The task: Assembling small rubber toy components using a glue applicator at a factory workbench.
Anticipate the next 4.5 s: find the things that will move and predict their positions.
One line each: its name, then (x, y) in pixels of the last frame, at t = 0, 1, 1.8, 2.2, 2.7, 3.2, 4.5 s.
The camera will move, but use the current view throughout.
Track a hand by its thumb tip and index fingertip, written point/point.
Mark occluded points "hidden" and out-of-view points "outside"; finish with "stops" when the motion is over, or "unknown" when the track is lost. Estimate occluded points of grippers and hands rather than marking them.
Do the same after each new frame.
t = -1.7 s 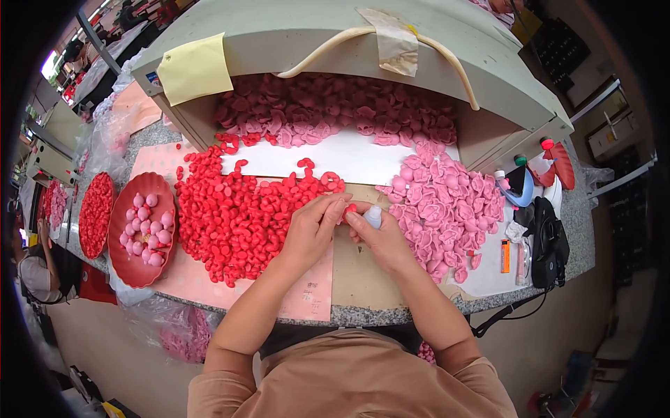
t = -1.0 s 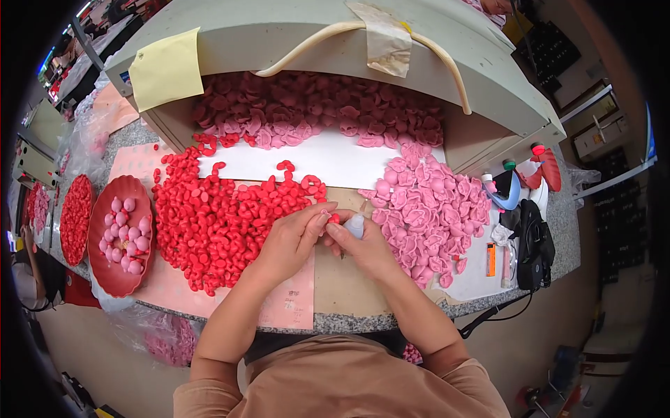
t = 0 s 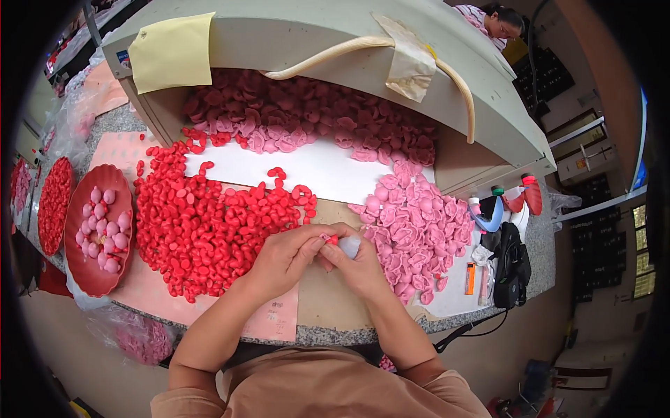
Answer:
small translucent glue bottle: (350, 246) (340, 243) (341, 236) (338, 237) (350, 238) (347, 256) (375, 231)
pink rubber shell with red part attached: (331, 239) (320, 235) (318, 229) (314, 231) (335, 215) (312, 201) (311, 228)
left hand: (321, 240)/(334, 230) (310, 238)/(302, 238) (305, 227)/(300, 236) (301, 229)/(297, 239) (318, 239)/(317, 202) (306, 212)/(309, 187) (298, 213)/(319, 217)
right hand: (322, 246)/(318, 237) (314, 243)/(313, 233) (318, 239)/(313, 229) (315, 240)/(309, 230) (345, 221)/(329, 220) (352, 232)/(330, 232) (371, 229)/(377, 228)

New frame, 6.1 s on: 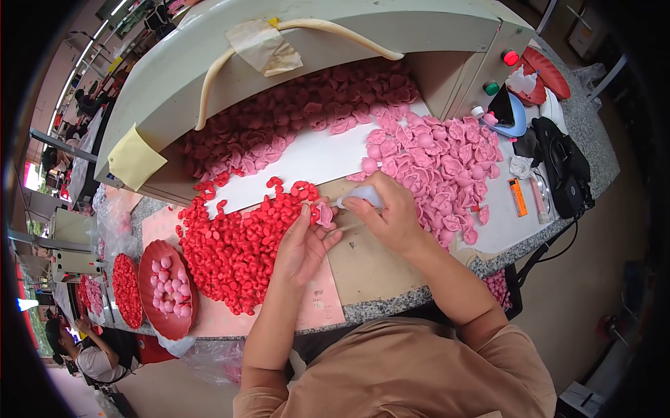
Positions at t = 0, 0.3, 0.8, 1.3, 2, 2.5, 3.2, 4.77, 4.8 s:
small translucent glue bottle: (363, 198) (362, 198) (362, 198) (362, 198) (361, 199) (362, 198) (362, 199) (346, 227) (346, 227)
pink rubber shell with red part attached: hidden (322, 215) (323, 214) (323, 215) hidden hidden (320, 211) (282, 200) (284, 198)
right hand: (349, 201)/(359, 194) (348, 202)/(358, 196) (347, 205)/(360, 196) (347, 204)/(361, 195) (348, 204)/(361, 196) (350, 202)/(361, 195) (349, 204)/(361, 195) (515, 194)/(521, 186) (518, 195)/(523, 186)

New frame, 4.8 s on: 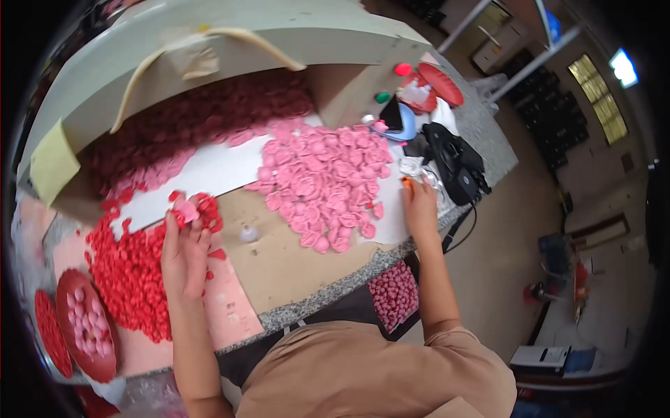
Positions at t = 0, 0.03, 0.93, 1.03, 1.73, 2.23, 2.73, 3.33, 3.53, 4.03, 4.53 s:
small translucent glue bottle: (248, 234) (248, 234) (248, 234) (248, 234) (248, 234) (248, 234) (248, 234) (224, 278) (245, 320) (262, 185) (262, 182)
pink rubber shell with red part attached: (185, 212) (187, 209) (175, 207) (175, 207) (177, 207) (186, 208) (169, 205) (168, 213) (173, 212) (207, 217) (219, 222)
orange lighter: (407, 184) (411, 184) (265, 210) (264, 212) (267, 209) (346, 174) (397, 191) (404, 194) stops
left hand: (167, 217)/(181, 196) (168, 215)/(182, 195) (155, 212)/(175, 192) (155, 212)/(175, 192) (156, 212)/(174, 192) (167, 216)/(178, 196) (153, 214)/(167, 194) (147, 222)/(167, 196) (151, 219)/(170, 194) (186, 218)/(207, 203) (199, 218)/(218, 207)
right hand: (409, 189)/(413, 181) (411, 189)/(416, 181) (268, 201)/(276, 191) (267, 203)/(274, 190) (269, 201)/(276, 187) (346, 176)/(346, 165) (377, 185)/(382, 174) (236, 298)/(211, 267) (268, 339)/(226, 318) (262, 196)/(263, 191) (254, 184)/(259, 181)

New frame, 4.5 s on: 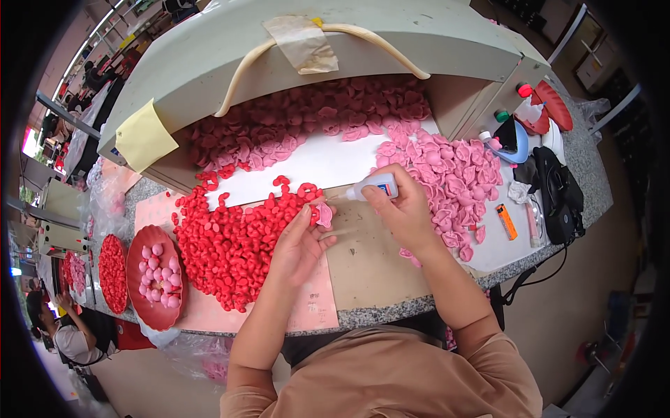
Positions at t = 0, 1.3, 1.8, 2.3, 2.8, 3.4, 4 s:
small translucent glue bottle: (375, 188) (366, 199) (371, 197) (367, 199) (368, 199) (367, 203) (367, 205)
right hand: (367, 189)/(371, 185) (353, 204)/(365, 197) (356, 201)/(367, 194) (354, 204)/(366, 196) (354, 204)/(365, 196) (353, 208)/(366, 199) (352, 211)/(364, 198)

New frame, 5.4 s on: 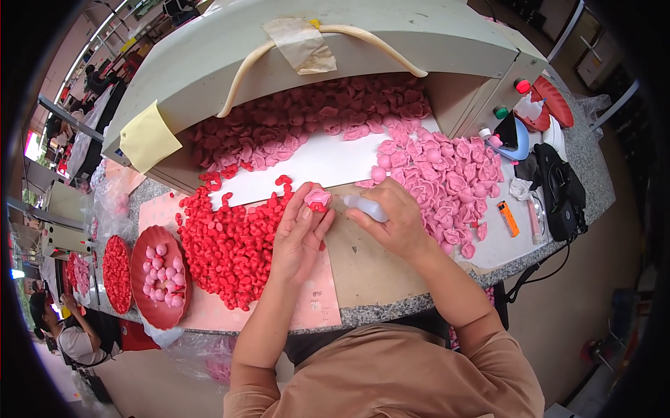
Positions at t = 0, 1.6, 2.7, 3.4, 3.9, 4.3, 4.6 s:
small translucent glue bottle: (367, 207) hidden (370, 205) (370, 203) (368, 203) (381, 174) (357, 203)
pink rubber shell with red part attached: (317, 200) (318, 198) (318, 198) (321, 207) (322, 207) (294, 198) (256, 189)
left hand: (307, 209)/(308, 185) (312, 210)/(309, 186) (310, 208)/(310, 187) (306, 208)/(319, 189) (307, 208)/(319, 190) (276, 203)/(292, 183) (236, 201)/(253, 184)

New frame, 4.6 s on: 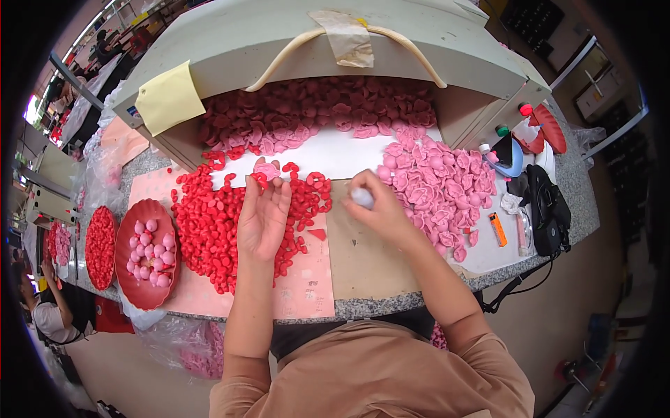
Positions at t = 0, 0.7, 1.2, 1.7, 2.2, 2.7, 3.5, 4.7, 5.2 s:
small translucent glue bottle: (362, 198) (393, 169) (375, 183) (371, 205) (363, 252) (363, 268) (357, 255) (355, 252) (373, 202)
pink rubber shell with red part attached: (265, 171) (252, 173) (251, 169) (250, 170) (247, 170) (249, 170) (279, 170) (283, 171) (324, 193)
pink rubber half shell: hidden hidden hidden (340, 234) (339, 254) (347, 247) (341, 247) (343, 242) (342, 192)
left hand: (244, 180)/(262, 166) (231, 180)/(249, 168) (229, 178)/(248, 164) (230, 177)/(248, 167) (227, 177)/(244, 170) (231, 175)/(246, 173) (261, 177)/(277, 171) (265, 175)/(276, 171) (304, 189)/(320, 176)
right hand: (348, 200)/(357, 189) (375, 176)/(379, 170) (372, 189)/(377, 178) (354, 218)/(359, 216) (353, 259)/(345, 246) (360, 261)/(351, 251) (355, 262)/(337, 242) (348, 255)/(342, 237) (347, 207)/(343, 184)

